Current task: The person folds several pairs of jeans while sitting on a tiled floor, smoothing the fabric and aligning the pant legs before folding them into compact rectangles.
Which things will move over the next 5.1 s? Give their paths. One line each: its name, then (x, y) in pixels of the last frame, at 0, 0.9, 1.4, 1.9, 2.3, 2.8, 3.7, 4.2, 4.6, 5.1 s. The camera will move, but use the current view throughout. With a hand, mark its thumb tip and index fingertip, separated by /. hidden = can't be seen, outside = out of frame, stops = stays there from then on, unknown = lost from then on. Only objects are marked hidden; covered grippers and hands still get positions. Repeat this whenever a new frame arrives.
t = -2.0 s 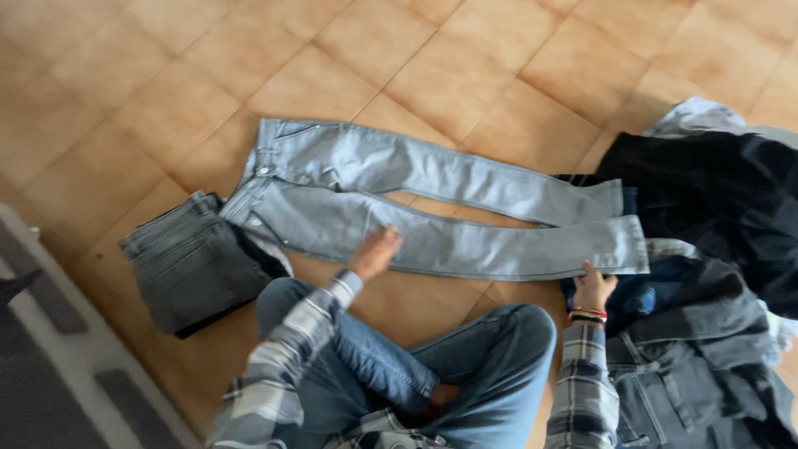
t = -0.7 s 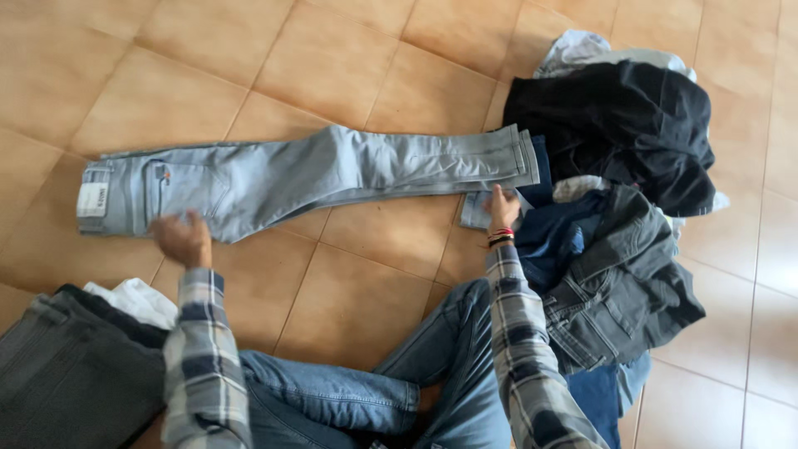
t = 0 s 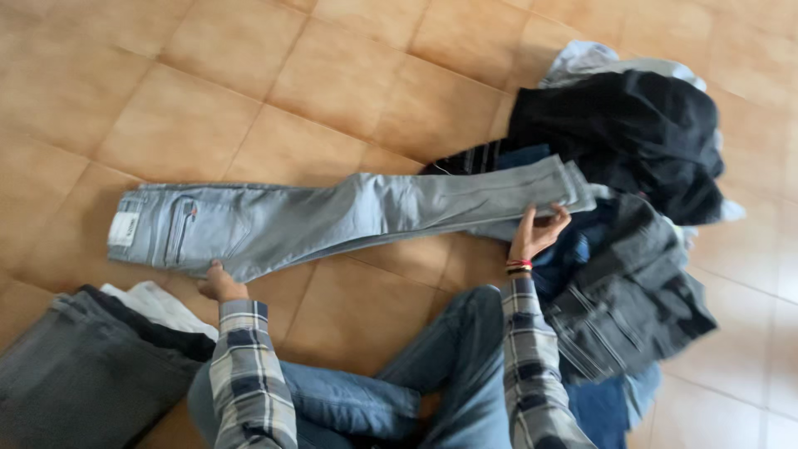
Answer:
light blue-grey jeans: (337, 215) (350, 226) (348, 230) (322, 236) (312, 239) (351, 237) (317, 241) (324, 242) (363, 245) (349, 257)
left hand: (213, 254)/(199, 266) (354, 259)/(354, 232) (388, 268)/(382, 240) (393, 237)/(389, 229) (414, 251)/(410, 233) (446, 259)/(451, 243) (363, 236)/(342, 222) (387, 248)/(372, 221) (420, 248)/(409, 223) (349, 236)/(350, 226)
right hand: (530, 206)/(550, 205) (563, 217)/(578, 220) (545, 212)/(557, 210) (447, 249)/(447, 227) (443, 235)/(450, 210) (497, 215)/(512, 207) (391, 252)/(395, 224) (434, 237)/(456, 235) (452, 225)/(451, 222) (386, 240)/(391, 217)

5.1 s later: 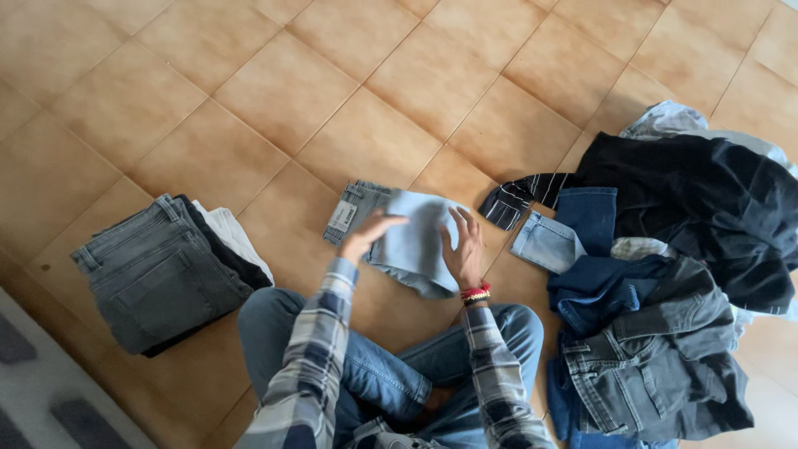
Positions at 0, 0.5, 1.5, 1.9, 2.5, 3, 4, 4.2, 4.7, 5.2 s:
light blue-grey jeans: (401, 237) (395, 230) (395, 233) (394, 234) (410, 204) (424, 226) (305, 185) (209, 197) (161, 249) (162, 268)
left hand: (405, 220)/(406, 212) (361, 205)/(350, 197) (405, 231)/(396, 203) (373, 231)/(322, 233) (367, 207)/(376, 204) (395, 228)/(378, 215) (276, 198)/(264, 199) (177, 221)/(170, 219) (136, 273)/(109, 281) (162, 253)/(125, 244)
right hand: (442, 227)/(451, 208) (410, 250)/(420, 225) (408, 252)/(419, 226) (406, 252)/(417, 226) (410, 251)/(425, 221) (451, 237)/(467, 230) (354, 191)/(366, 194) (264, 192)/(289, 174) (205, 248)/(223, 229) (246, 240)/(253, 222)

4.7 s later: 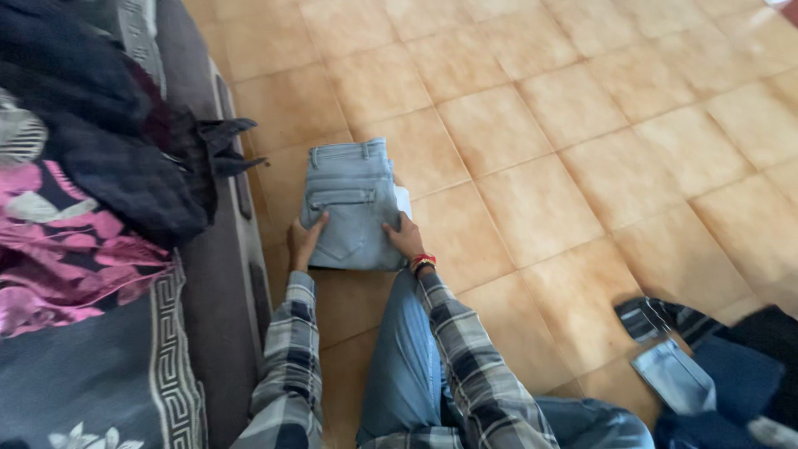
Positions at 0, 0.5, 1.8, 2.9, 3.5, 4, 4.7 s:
dark grey jeans: outside outside outside (739, 401) (572, 275) (550, 313) (537, 257)
left hand: (327, 214)/(302, 209) (362, 210)/(348, 191) outside (662, 260)/(624, 256) (492, 178)/(469, 185) (437, 220)/(418, 214) (442, 168)/(445, 160)
right hand: (381, 221)/(396, 213) (414, 231)/(422, 220) outside (689, 394)/(765, 390) (636, 365)/(661, 336) (612, 408)/(624, 383) (718, 310)/(735, 293)

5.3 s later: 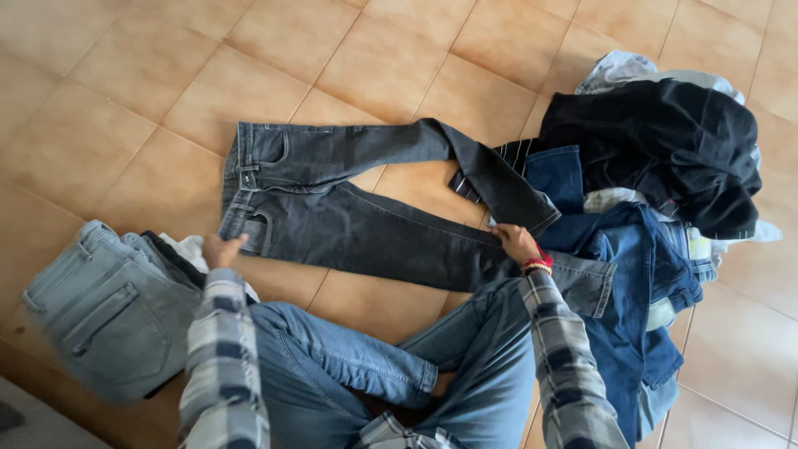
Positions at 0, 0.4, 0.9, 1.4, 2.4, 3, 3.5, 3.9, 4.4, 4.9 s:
dark grey jeans: (355, 212) (320, 221) (341, 224) (320, 227) (345, 208) (354, 216) (354, 216) (341, 222) (336, 221) (340, 212)
left hand: (247, 232)/(212, 230) (188, 236)/(150, 224) (299, 218)/(289, 207) (286, 219)/(281, 196) (336, 151)/(326, 143) (352, 207)/(352, 189) (293, 229)/(276, 232) (271, 239)/(247, 265) (233, 215)/(220, 224) (190, 209)/(163, 212)
right hand: (494, 229)/(492, 225) (462, 208)/(476, 187) (537, 183)/(537, 181) (481, 189)/(478, 181) (517, 158)/(522, 156) (551, 210)/(568, 211) (491, 248)/(497, 243) (413, 274)/(411, 277) (420, 274)/(415, 276) (488, 251)/(494, 250)

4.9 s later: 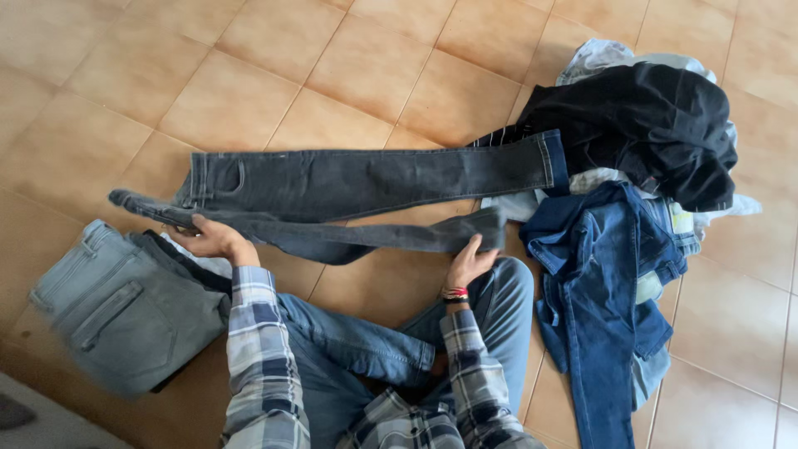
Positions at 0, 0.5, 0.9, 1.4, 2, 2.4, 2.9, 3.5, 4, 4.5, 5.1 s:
dark grey jeans: (337, 210) (353, 184) (354, 186) (353, 188) (382, 193) (350, 203) (355, 199) (352, 200) (338, 206) (332, 206) (331, 204)
left hand: (194, 216)/(168, 221) (298, 174)/(270, 159) (341, 218)/(326, 192) (335, 229)/(341, 205) (361, 246)/(365, 217) (365, 224)/(354, 200) (370, 223)/(359, 200) (429, 192)/(436, 195) (437, 191)/(427, 180) (415, 194)/(398, 181) (418, 198)/(422, 180)
right hand: (479, 235)/(485, 235) (472, 168)/(480, 163) (508, 167)/(540, 176) (524, 176)/(532, 182) (553, 183)/(576, 185) (408, 200)/(406, 174) (525, 169)/(543, 146) (481, 174)/(497, 166) (459, 190)/(468, 164) (457, 186)/(463, 162) (459, 182)/(475, 166)

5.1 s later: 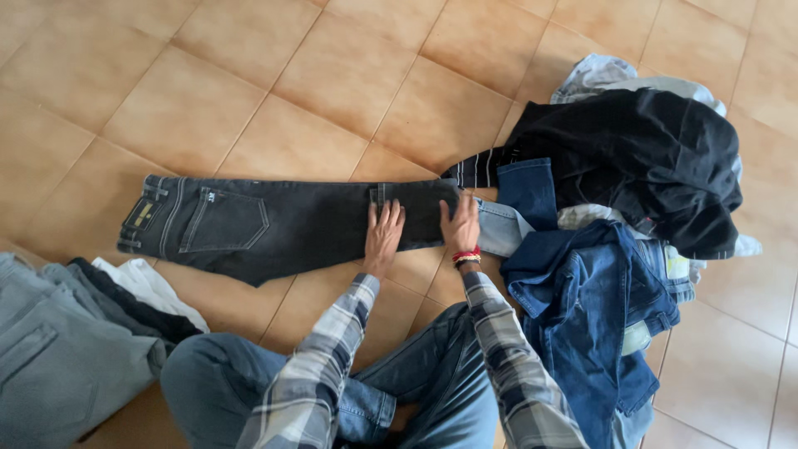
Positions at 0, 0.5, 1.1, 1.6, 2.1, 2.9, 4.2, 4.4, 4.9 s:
dark grey jeans: (297, 224) (332, 227) (310, 229) (309, 230) (346, 245) (309, 234) (296, 238) (289, 246) (341, 241)
left hand: (394, 223)/(398, 204) (426, 242)/(438, 219) (365, 226)/(355, 212) (358, 223)/(351, 200) (410, 253)/(411, 231) (284, 204)/(271, 192) (263, 227)/(252, 222) (276, 233)/(252, 222) (321, 268)/(318, 234)
right hand: (440, 207)/(459, 191) (455, 202)/(465, 198) (384, 231)/(392, 206) (406, 227)/(432, 219) (428, 230)/(431, 225) (327, 245)/(334, 213) (287, 277)/(298, 245) (300, 300)/(321, 259) (386, 241)/(408, 214)

